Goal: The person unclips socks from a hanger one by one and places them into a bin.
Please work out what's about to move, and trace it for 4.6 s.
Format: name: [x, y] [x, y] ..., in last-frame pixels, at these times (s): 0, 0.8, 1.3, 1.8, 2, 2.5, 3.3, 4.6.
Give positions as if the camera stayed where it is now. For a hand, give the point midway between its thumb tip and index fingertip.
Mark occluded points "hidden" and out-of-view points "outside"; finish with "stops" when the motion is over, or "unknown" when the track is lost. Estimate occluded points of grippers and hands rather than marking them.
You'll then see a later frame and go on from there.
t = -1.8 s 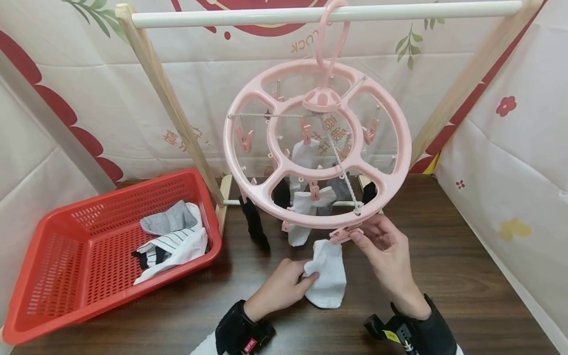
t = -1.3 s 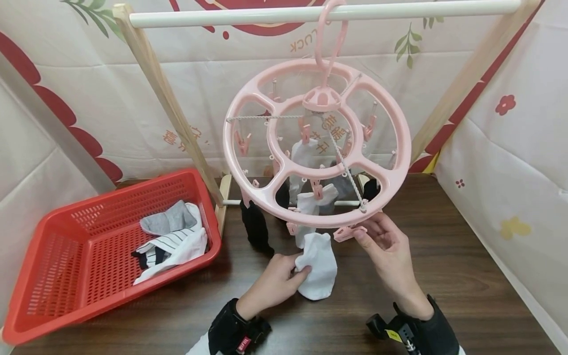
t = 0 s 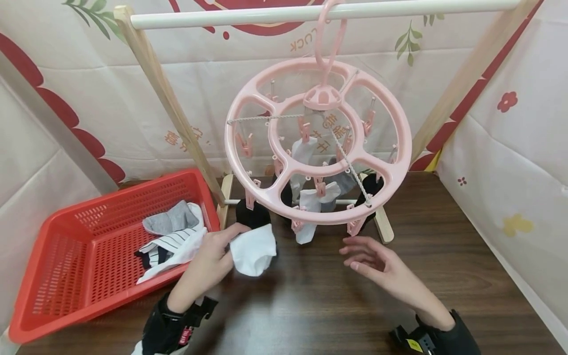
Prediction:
white sock: [254, 250] [199, 231] [179, 222] [163, 232] [187, 222] stops
left hand: [259, 241] [198, 220] [175, 215] [164, 215] [165, 213] [179, 221] [218, 241] [272, 283]
right hand: [358, 252] [353, 275] [356, 282] [356, 286] [359, 290] [361, 288] [401, 240] [383, 170]

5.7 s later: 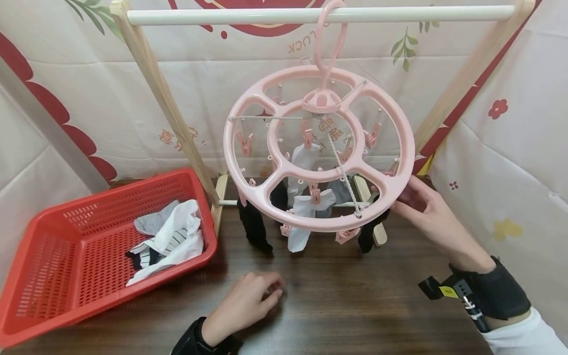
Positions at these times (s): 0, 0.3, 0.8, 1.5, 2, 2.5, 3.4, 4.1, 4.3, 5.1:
black sock: [369, 229] [369, 229] [369, 229] [369, 229] [336, 250] [328, 253] [328, 259] [323, 274] [318, 278] [308, 276]
left hand: [292, 292] [293, 294] [302, 288] [321, 269] [336, 257] [335, 258] [335, 261] [323, 271] [320, 276] [308, 275]
right hand: [395, 189] [400, 190] [398, 201] [382, 205] [369, 208] [357, 209] [357, 212] [367, 205] [369, 204] [382, 203]

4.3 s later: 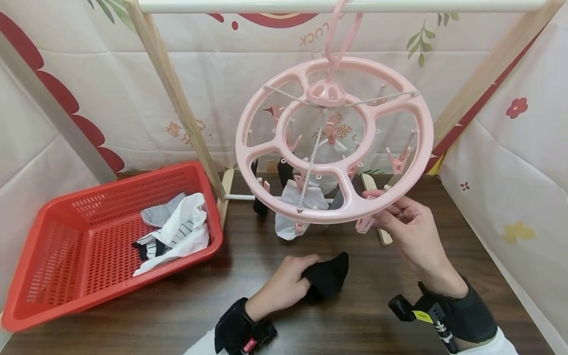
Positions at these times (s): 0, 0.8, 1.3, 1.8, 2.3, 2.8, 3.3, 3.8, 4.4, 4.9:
black sock: [327, 277] [317, 275] [304, 269] [276, 246] [226, 232] [185, 226] [175, 240] [180, 240] [167, 244] [167, 244]
left hand: [326, 274] [314, 272] [303, 265] [272, 240] [224, 221] [185, 212] [179, 224] [188, 222] [220, 239] [235, 253]
right hand: [380, 203] [394, 202] [404, 195] [413, 190] [417, 188] [416, 187] [417, 188] [409, 199] [381, 220] [355, 211]

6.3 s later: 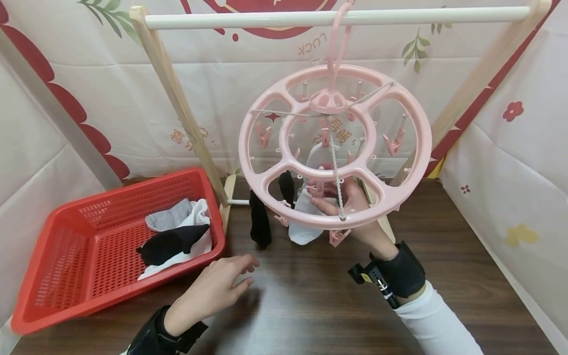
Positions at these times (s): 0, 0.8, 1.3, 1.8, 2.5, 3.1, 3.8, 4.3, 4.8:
white sock: [306, 217] [303, 231] [303, 235] [310, 244] [303, 258] [283, 248] [242, 232] [214, 222] [191, 224]
left hand: [265, 276] [301, 244] [312, 232] [315, 239] [303, 258] [282, 250] [238, 237] [210, 225] [191, 222]
right hand: [325, 185] [320, 192] [323, 191] [326, 194] [337, 180] [340, 188] stops

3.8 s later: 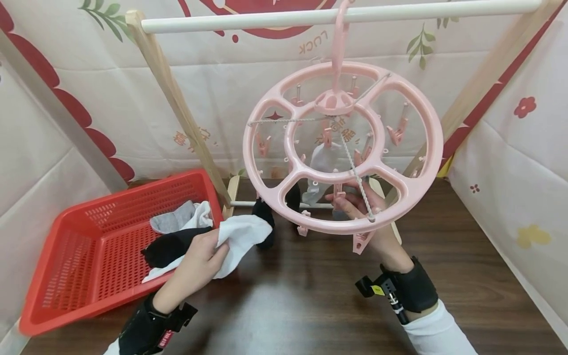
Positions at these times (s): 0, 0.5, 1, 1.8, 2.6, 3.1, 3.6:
white sock: [240, 240] [211, 230] [189, 231] [179, 234] [172, 233] stops
left hand: [241, 240] [212, 228] [193, 224] [172, 231] [187, 225] [218, 241] [247, 256]
right hand: [344, 192] [344, 193] [343, 193] [346, 195] [342, 224] [356, 219] [376, 194]

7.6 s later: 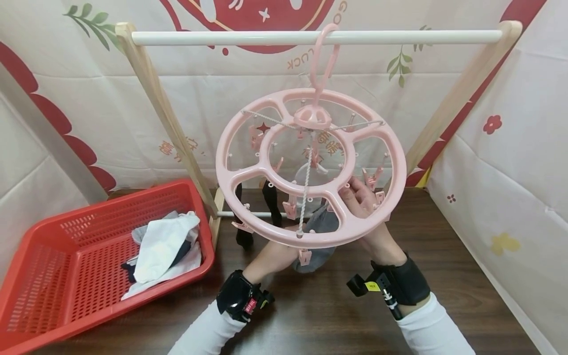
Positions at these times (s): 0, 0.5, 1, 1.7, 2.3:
gray sock: hidden [309, 259] [301, 259] [279, 259] [250, 253]

